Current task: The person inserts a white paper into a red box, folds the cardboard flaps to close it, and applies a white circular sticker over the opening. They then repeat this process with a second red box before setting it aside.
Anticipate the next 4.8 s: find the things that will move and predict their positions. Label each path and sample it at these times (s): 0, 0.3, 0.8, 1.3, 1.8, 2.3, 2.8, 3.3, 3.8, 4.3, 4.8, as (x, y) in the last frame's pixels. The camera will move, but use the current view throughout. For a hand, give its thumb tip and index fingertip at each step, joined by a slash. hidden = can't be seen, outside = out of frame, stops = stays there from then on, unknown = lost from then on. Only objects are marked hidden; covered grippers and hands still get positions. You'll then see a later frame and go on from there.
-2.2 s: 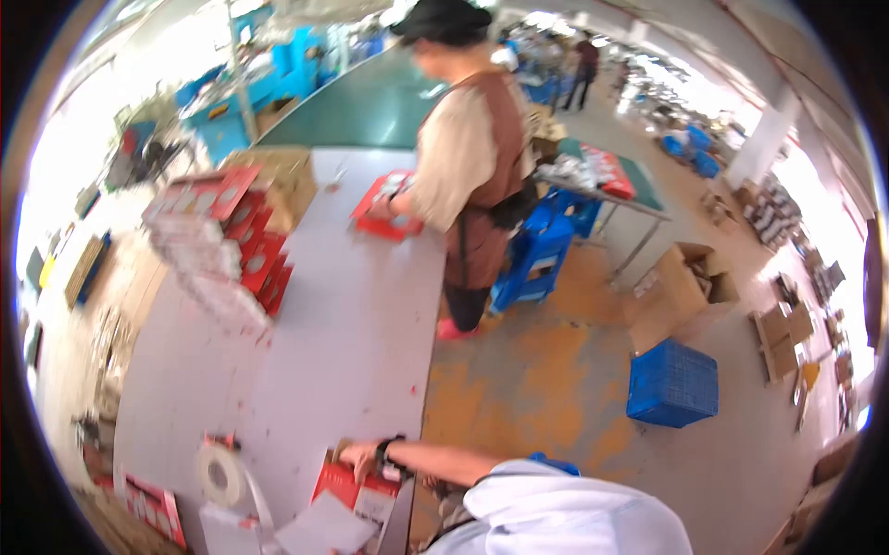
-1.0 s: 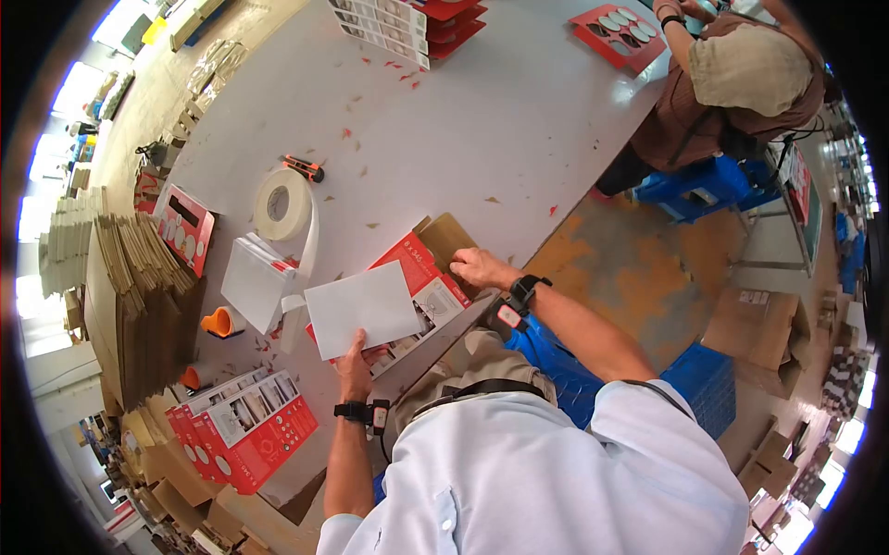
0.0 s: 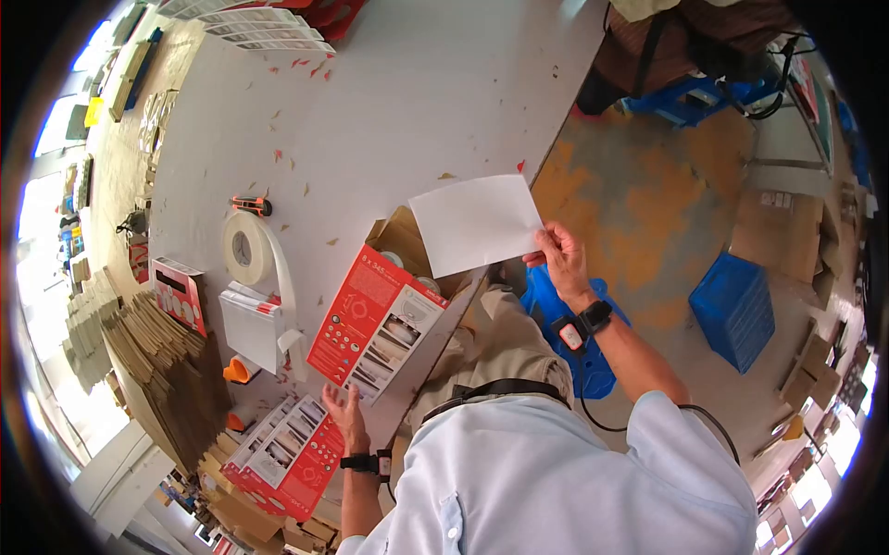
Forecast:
red cardboard product box: (378, 319) (376, 318) (374, 316) (372, 316) (364, 323) (357, 329) (253, 477) (277, 472) (252, 461) (244, 440) (261, 441)
white paper sheet: (476, 223) (444, 236) (426, 229) (405, 255) (385, 255) hidden hidden hidden hidden hidden hidden
left hand: (353, 386)/(329, 381) (372, 384)/(352, 377) (371, 383)/(348, 376) (363, 382)/(344, 372) (359, 383)/(344, 373) (359, 383)/(348, 372) (280, 484)/(247, 464) (265, 445)/(247, 438) (242, 431)/(228, 431) (233, 412)/(219, 411) (233, 418)/(225, 412)
right hand: (538, 231)/(530, 228) (502, 230)/(495, 222) (477, 220)/(473, 212) (430, 259)/(428, 249) (428, 290)/(420, 287) (394, 298)/(389, 293) (306, 450)/(301, 441) (314, 455)/(286, 431) (270, 393)/(245, 377) (258, 368)/(238, 369) (253, 390)/(242, 395)

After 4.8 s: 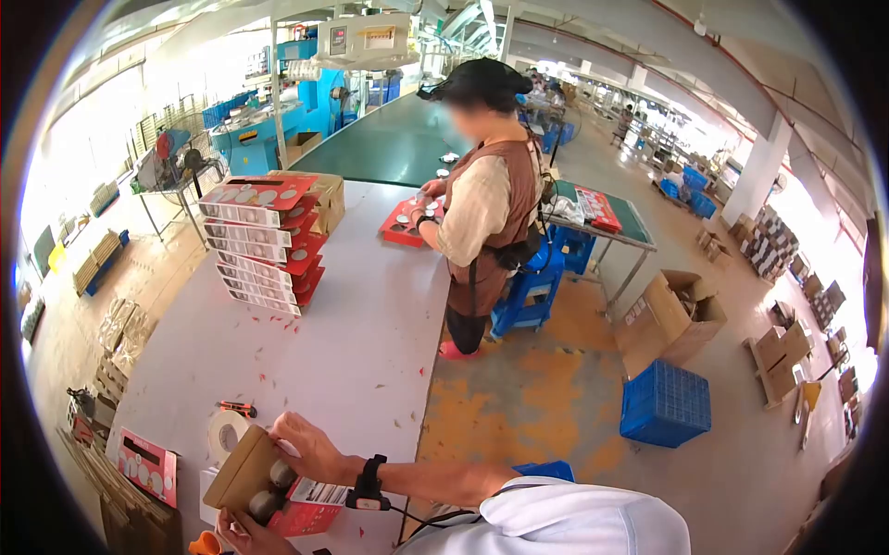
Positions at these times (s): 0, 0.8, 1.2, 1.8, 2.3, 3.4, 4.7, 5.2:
red cardboard product box: (275, 486) (281, 494) (272, 486) (282, 507) (286, 511) (299, 518) (294, 518) (279, 516)
left hand: (231, 509)/(221, 507) (259, 528)/(242, 520) (249, 512)/(231, 505) (268, 535)/(246, 527) outside/(263, 530) (285, 552)/(266, 540) (286, 539)/(257, 519) (277, 537)/(249, 518)
right hand: (278, 445)/(276, 435) (287, 458)/(281, 449) (297, 457)/(280, 445) (303, 469)/(289, 461) (325, 503)/(292, 483) (317, 493)/(306, 489) (311, 510)/(291, 487) (298, 510)/(276, 493)

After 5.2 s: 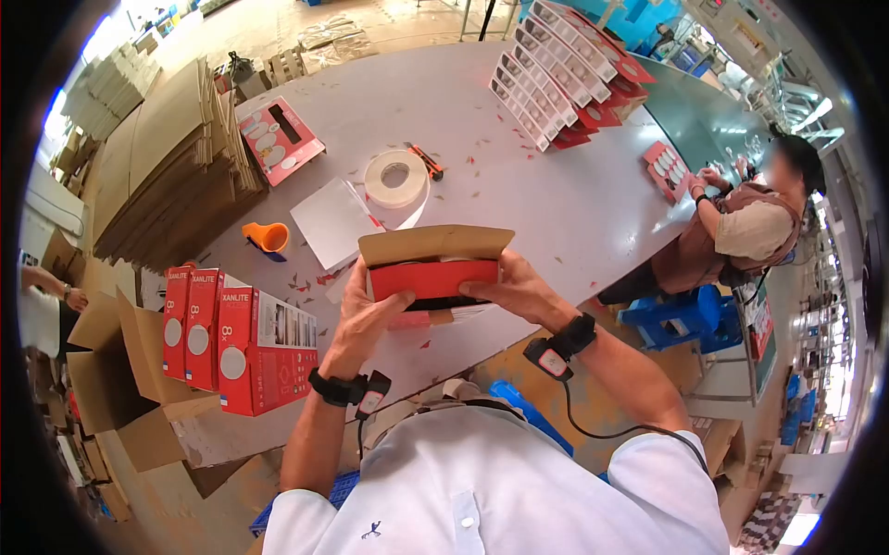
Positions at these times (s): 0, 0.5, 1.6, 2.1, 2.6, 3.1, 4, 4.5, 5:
red cardboard product box: (433, 277) (427, 276) (455, 274) (455, 270) (458, 273) (455, 285) (464, 293) stops
left hand: (409, 294)/(394, 253) (409, 289)/(393, 251) (433, 284)/(419, 246) (422, 290)/(418, 250) (416, 286)/(417, 251) (418, 290)/(431, 266) (451, 325)/(432, 276) (421, 313)/(423, 271) (414, 311)/(425, 271)
right hand: (464, 290)/(453, 256) (455, 241)/(426, 202) (488, 285)/(486, 240) (488, 283)/(479, 242) (497, 284)/(487, 244) (506, 320)/(489, 289) (494, 319)/(486, 287) (494, 311)/(492, 278) (501, 305)/(493, 279)

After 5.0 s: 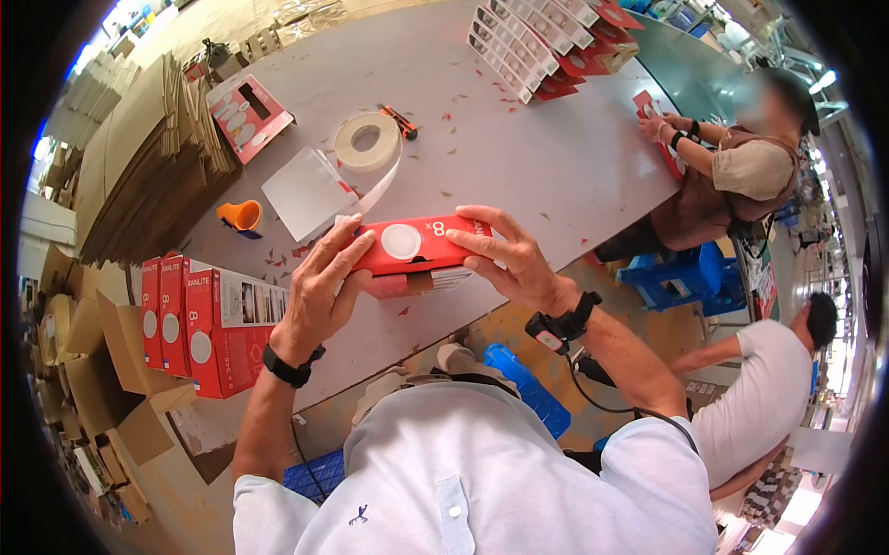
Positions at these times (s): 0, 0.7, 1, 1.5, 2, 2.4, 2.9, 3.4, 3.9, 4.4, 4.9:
left hand: (367, 278)/(372, 235) (404, 268)/(401, 230) (414, 275)/(407, 236) (421, 267)/(407, 236) (421, 266)/(408, 239) (418, 274)/(412, 236) (416, 267)/(409, 235) (412, 269)/(410, 234) (411, 262)/(408, 227) (409, 251)/(405, 219) (418, 264)/(410, 232)
right hand: (464, 266)/(450, 238) (464, 271)/(454, 249) (449, 280)/(451, 268) (444, 265)/(461, 262) (446, 281)/(440, 271) (451, 269)/(441, 264) (455, 270)/(441, 264) (448, 263)/(442, 257) (446, 256)/(444, 252) (444, 245)/(441, 240) (443, 251)/(439, 251)

